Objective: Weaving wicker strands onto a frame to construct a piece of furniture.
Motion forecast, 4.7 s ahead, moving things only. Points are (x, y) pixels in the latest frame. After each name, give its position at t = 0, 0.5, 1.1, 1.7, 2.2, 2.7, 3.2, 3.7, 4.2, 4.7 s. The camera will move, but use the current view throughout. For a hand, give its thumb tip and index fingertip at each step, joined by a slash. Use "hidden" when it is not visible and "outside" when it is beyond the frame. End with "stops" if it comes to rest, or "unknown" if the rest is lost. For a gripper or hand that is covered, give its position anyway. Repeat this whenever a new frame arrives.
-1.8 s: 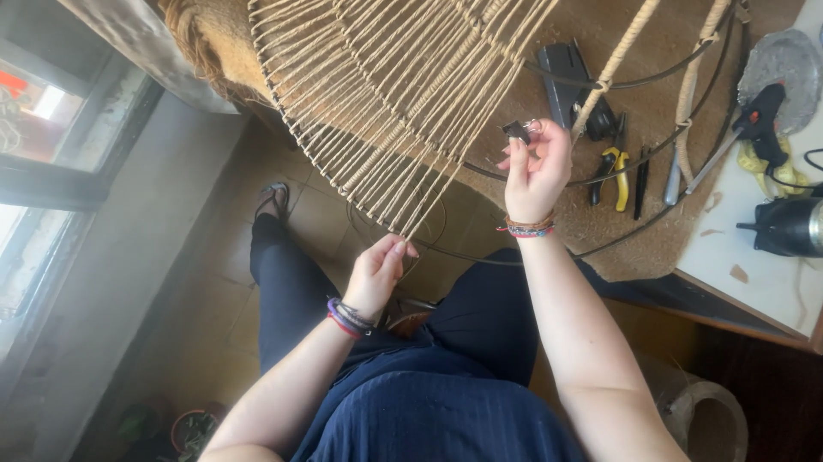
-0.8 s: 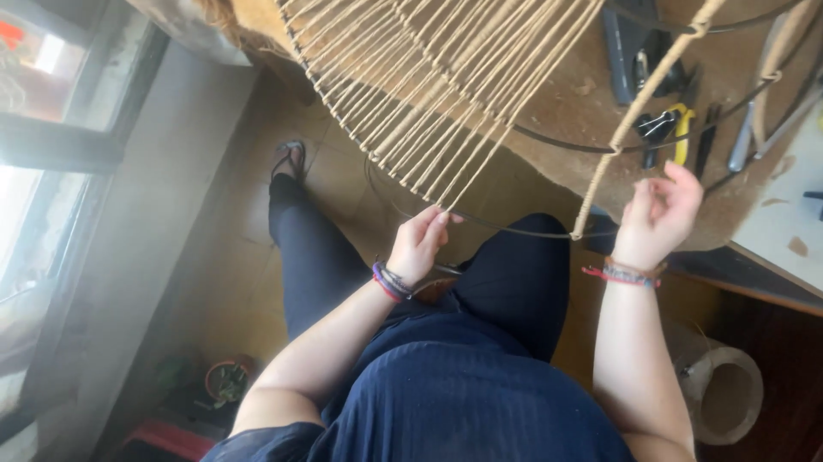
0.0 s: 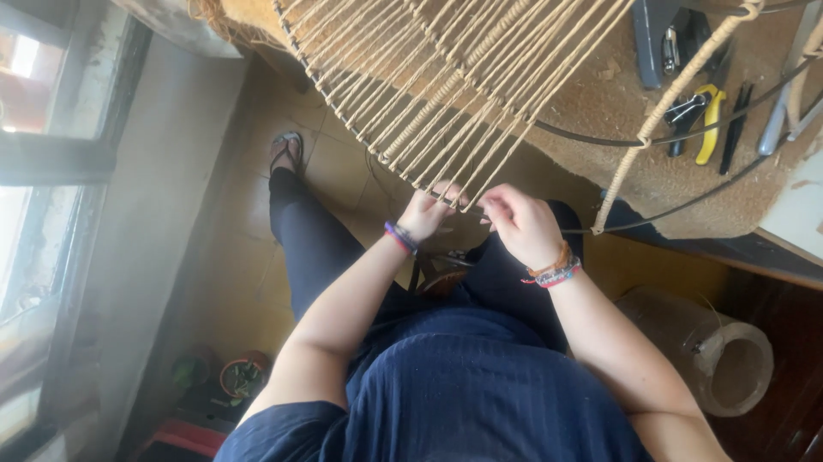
long tan wicker strand: (471, 205) (530, 212) (472, 272) (477, 245) (492, 265) (493, 281) (461, 273) (480, 242) (485, 268) (469, 275)
left hand: (456, 192)/(463, 202) (470, 192)/(472, 175) (450, 228)/(460, 248) (461, 249)/(453, 275) (459, 261)/(442, 264) (454, 261)/(436, 261) (458, 255)/(450, 267) (431, 247)/(446, 256) (461, 263)/(436, 261) (457, 255)/(439, 261)
right hand: (487, 203)/(483, 202) (536, 205)/(526, 209) (510, 300)/(504, 304) (488, 282)/(489, 278) (485, 274)/(473, 249) (495, 274)/(475, 259) (471, 290)/(470, 283) (490, 249)/(469, 252) (492, 263)/(473, 241) (494, 270)/(472, 265)

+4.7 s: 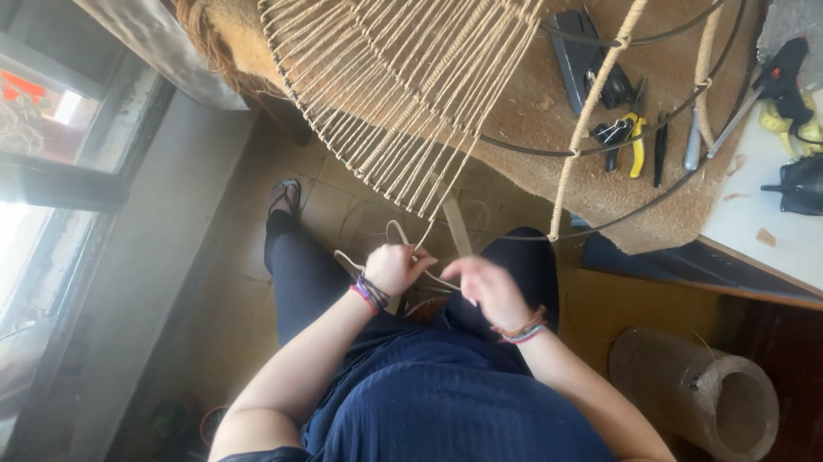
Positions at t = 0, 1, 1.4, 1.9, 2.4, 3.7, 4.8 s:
long tan wicker strand: (447, 280) (465, 263) (477, 270) (447, 287) (455, 257) (497, 130) (470, 262)
left hand: (436, 262)/(421, 270) (439, 262)/(424, 277) (438, 270)/(420, 276) (430, 261)/(415, 256) (432, 255)/(430, 273) (503, 117)/(508, 105) (428, 264)/(427, 274)
right hand: (469, 272)/(449, 269) (463, 293)/(456, 275) (459, 291)/(449, 269) (472, 269)/(448, 257) (457, 292)/(459, 292) (506, 109)/(499, 122) (523, 211)/(492, 214)

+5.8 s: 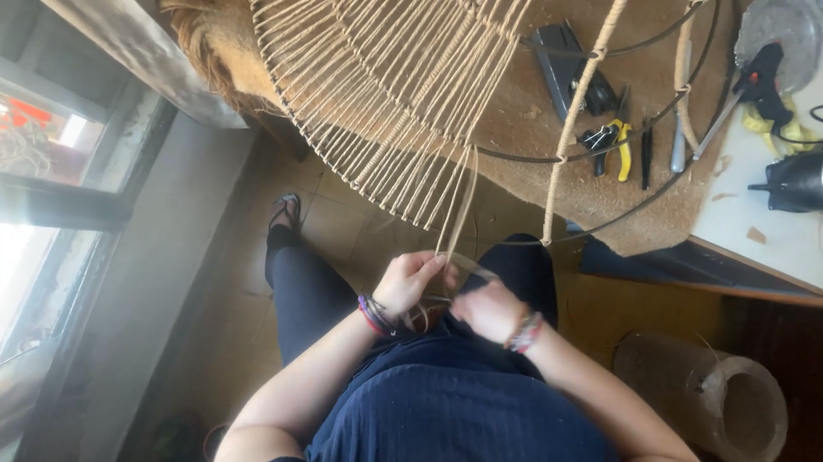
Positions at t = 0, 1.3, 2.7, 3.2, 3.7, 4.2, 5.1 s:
long tan wicker strand: (459, 261) (463, 263) (464, 274) (478, 271) (468, 301) (469, 258) (441, 280)
left hand: (443, 261)/(437, 276) (446, 270)/(439, 270) (445, 264)/(454, 275) (428, 257)/(439, 259) (433, 245)/(450, 250) (434, 245)/(449, 258) (458, 274)/(431, 278)
right hand: (456, 302)/(456, 308) (484, 278)/(462, 253) (460, 299)/(464, 314) (514, 148)/(497, 169) (489, 256)/(501, 290) (519, 224)/(521, 218) (485, 232)/(465, 220)

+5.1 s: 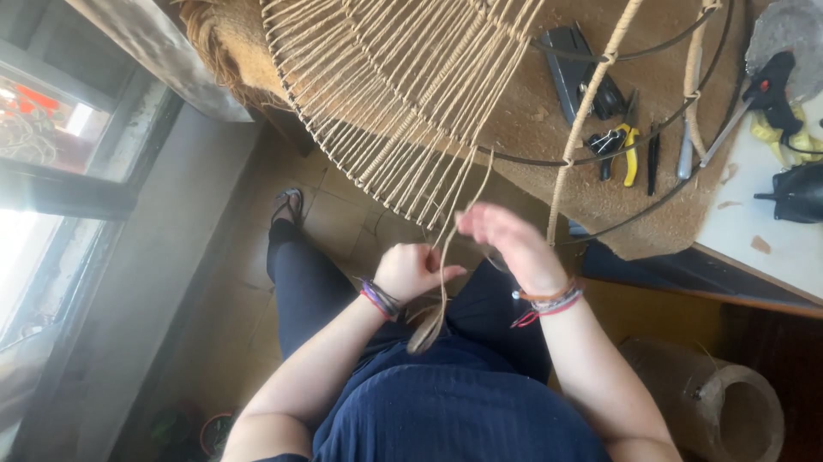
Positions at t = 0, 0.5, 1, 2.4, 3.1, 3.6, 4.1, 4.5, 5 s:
long tan wicker strand: (442, 276) (480, 262) (478, 284) (436, 232) (453, 219) (468, 274) (456, 272) (456, 286) (460, 262)
left hand: (460, 270)/(433, 274) (451, 259)/(432, 262) (444, 257)/(430, 258) (431, 237)/(443, 231) (457, 178)/(453, 180) (432, 240)/(457, 244) (436, 270)/(428, 291) (437, 282)/(427, 298) (431, 279)/(412, 277)
right hand: (488, 229)/(468, 216) (498, 229)/(471, 216) (520, 237)/(493, 225) (470, 145)/(477, 160) (453, 212)/(448, 217) (465, 311)/(459, 322) (471, 291)/(470, 288) (460, 293)/(454, 286) (463, 289)/(443, 273)

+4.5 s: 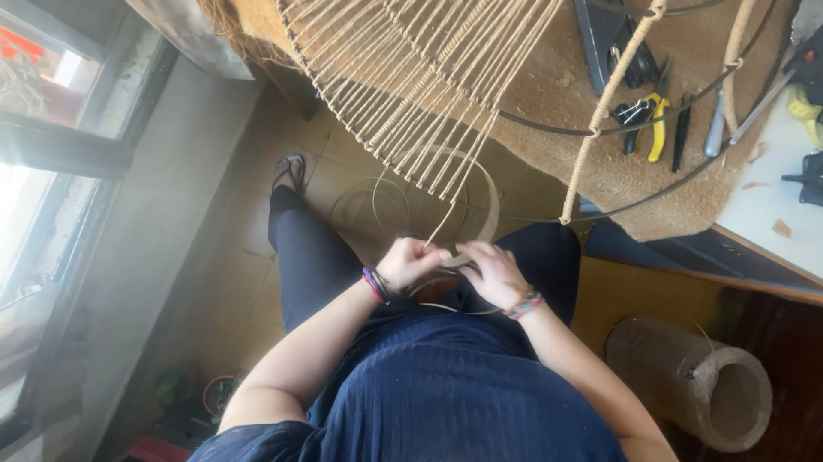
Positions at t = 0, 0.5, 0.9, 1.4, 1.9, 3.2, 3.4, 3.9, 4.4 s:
long tan wicker strand: (463, 257) (469, 232) (456, 269) (449, 252) (453, 259) (429, 256) (438, 226) (454, 258) (459, 275)
left hand: (444, 252)/(433, 268) (438, 248)/(418, 246) (437, 243)/(421, 243) (442, 235)/(439, 250) (441, 242)/(433, 264) (423, 237)/(429, 254) (436, 241)/(429, 272) (438, 249)/(420, 259) (433, 243)/(414, 240)
right hand: (467, 263)/(460, 257) (471, 259)/(452, 241) (479, 258)/(453, 246) (463, 279)/(464, 281) (471, 280)/(463, 275) (449, 282)/(455, 283) (466, 269)/(464, 256) (467, 267)/(456, 246) (484, 252)/(458, 235)

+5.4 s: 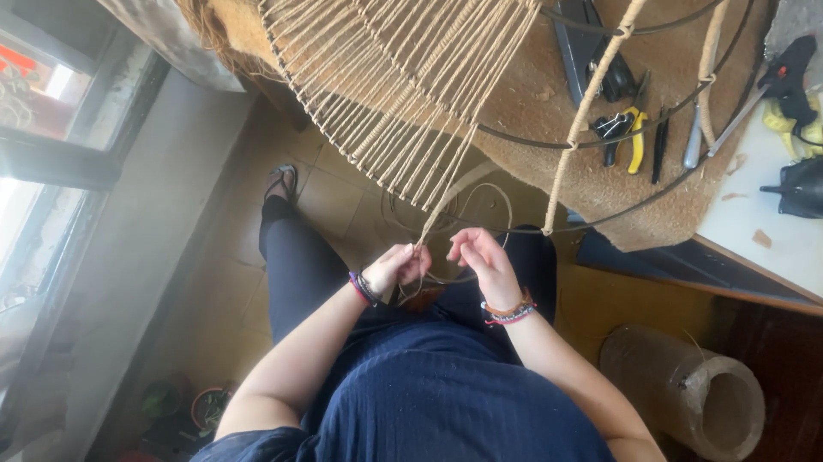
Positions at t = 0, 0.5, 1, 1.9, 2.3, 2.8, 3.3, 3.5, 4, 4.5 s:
long tan wicker strand: (431, 231) (445, 206) (473, 180) (508, 160) (485, 233) (453, 215) (463, 208) (513, 235) (489, 206) (530, 199)
left hand: (418, 242)/(428, 267) (428, 199)/(429, 206) (453, 246)/(445, 244) (513, 149)/(495, 160) (459, 252)/(454, 263) (448, 200)/(460, 220) (469, 186)/(474, 205) (485, 218)/(460, 217) (487, 206)/(482, 212) (494, 225)/(478, 224)
right hand: (464, 246)/(452, 242) (466, 188)/(466, 201) (504, 128)/(500, 137) (486, 206)/(487, 208) (508, 193)/(489, 190) (470, 253)/(472, 260) (490, 250)/(491, 256) (580, 178)/(538, 174) (536, 237)/(517, 243) (557, 187)/(534, 190)

